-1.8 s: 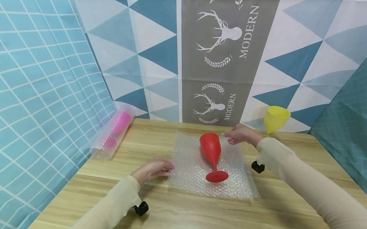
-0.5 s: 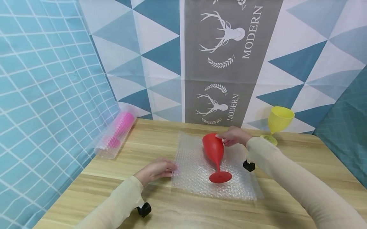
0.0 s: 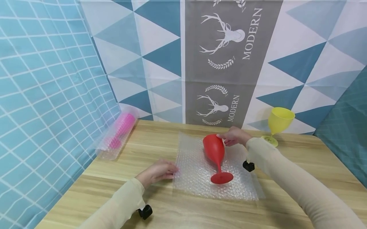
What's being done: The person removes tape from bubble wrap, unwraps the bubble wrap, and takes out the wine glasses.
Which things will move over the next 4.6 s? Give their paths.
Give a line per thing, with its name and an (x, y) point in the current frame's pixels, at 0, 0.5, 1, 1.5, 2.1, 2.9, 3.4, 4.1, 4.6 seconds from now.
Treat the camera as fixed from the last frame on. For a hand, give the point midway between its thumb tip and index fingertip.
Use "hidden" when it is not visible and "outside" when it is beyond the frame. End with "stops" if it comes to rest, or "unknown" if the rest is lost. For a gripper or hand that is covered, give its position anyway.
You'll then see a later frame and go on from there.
red plastic wine glass: (215, 154) (214, 154) (212, 154) (209, 155) (206, 155) (207, 155) (206, 156) (215, 152) (221, 153)
right hand: (218, 139) (216, 139) (213, 140) (206, 140) (199, 141) (200, 139) (198, 141) (209, 135) (214, 138)

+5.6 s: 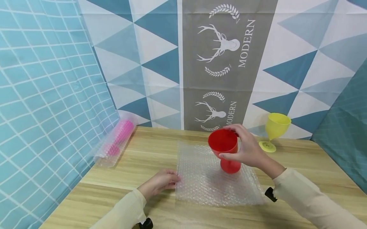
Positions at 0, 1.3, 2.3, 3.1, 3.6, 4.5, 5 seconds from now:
red plastic wine glass: (225, 148) (253, 134) (261, 132) (254, 130) stops
right hand: (220, 142) (253, 126) (265, 123) (256, 120) (257, 119) (258, 118) (263, 122)

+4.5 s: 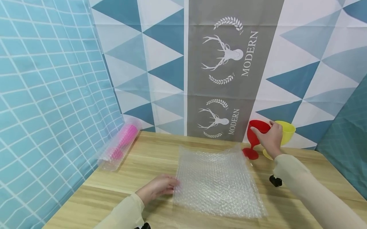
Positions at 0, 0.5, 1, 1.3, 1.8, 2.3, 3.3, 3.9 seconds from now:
left hand: (177, 186) (176, 185) (174, 186) (171, 185) (164, 176) (146, 151) (95, 146) (103, 150)
right hand: (261, 125) (266, 129) (263, 145) (258, 157) (251, 171) (247, 182) (246, 186) (245, 185)

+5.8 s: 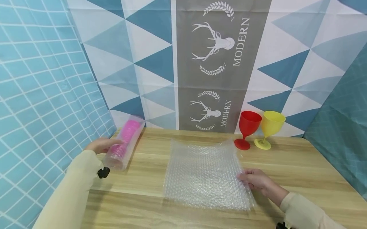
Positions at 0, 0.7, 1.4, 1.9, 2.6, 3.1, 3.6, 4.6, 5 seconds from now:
pink wine glass in bubble wrap: (125, 142) (125, 143) (124, 146) (134, 142) (157, 144) (174, 149) (191, 161) (199, 169) (200, 168)
left hand: (116, 144) (116, 145) (115, 148) (125, 144) (149, 147) (166, 156) (183, 167) (194, 178) (195, 179)

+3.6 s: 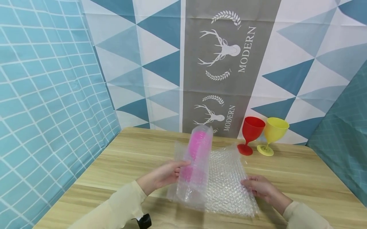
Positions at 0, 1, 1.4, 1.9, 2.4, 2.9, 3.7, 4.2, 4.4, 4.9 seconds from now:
pink wine glass in bubble wrap: (196, 162) (202, 171) (203, 170) (205, 171) (205, 171) (206, 171) (207, 171) (209, 171) (211, 171) (212, 172)
left hand: (188, 168) (198, 180) stops
right hand: (240, 186) (240, 186) (243, 182) (245, 161) (224, 151) (210, 151) (206, 153) (208, 153) (212, 153) (215, 153)

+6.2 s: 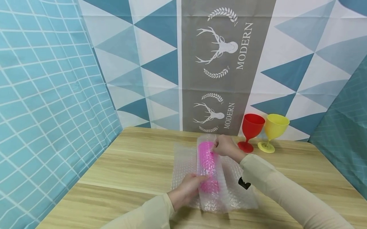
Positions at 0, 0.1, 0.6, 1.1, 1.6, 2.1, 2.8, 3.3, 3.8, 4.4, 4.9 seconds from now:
right hand: (212, 152) (212, 153) (214, 152) (215, 150) (215, 148) (223, 146) (237, 152) (237, 153) (241, 156) (246, 174) (246, 178)

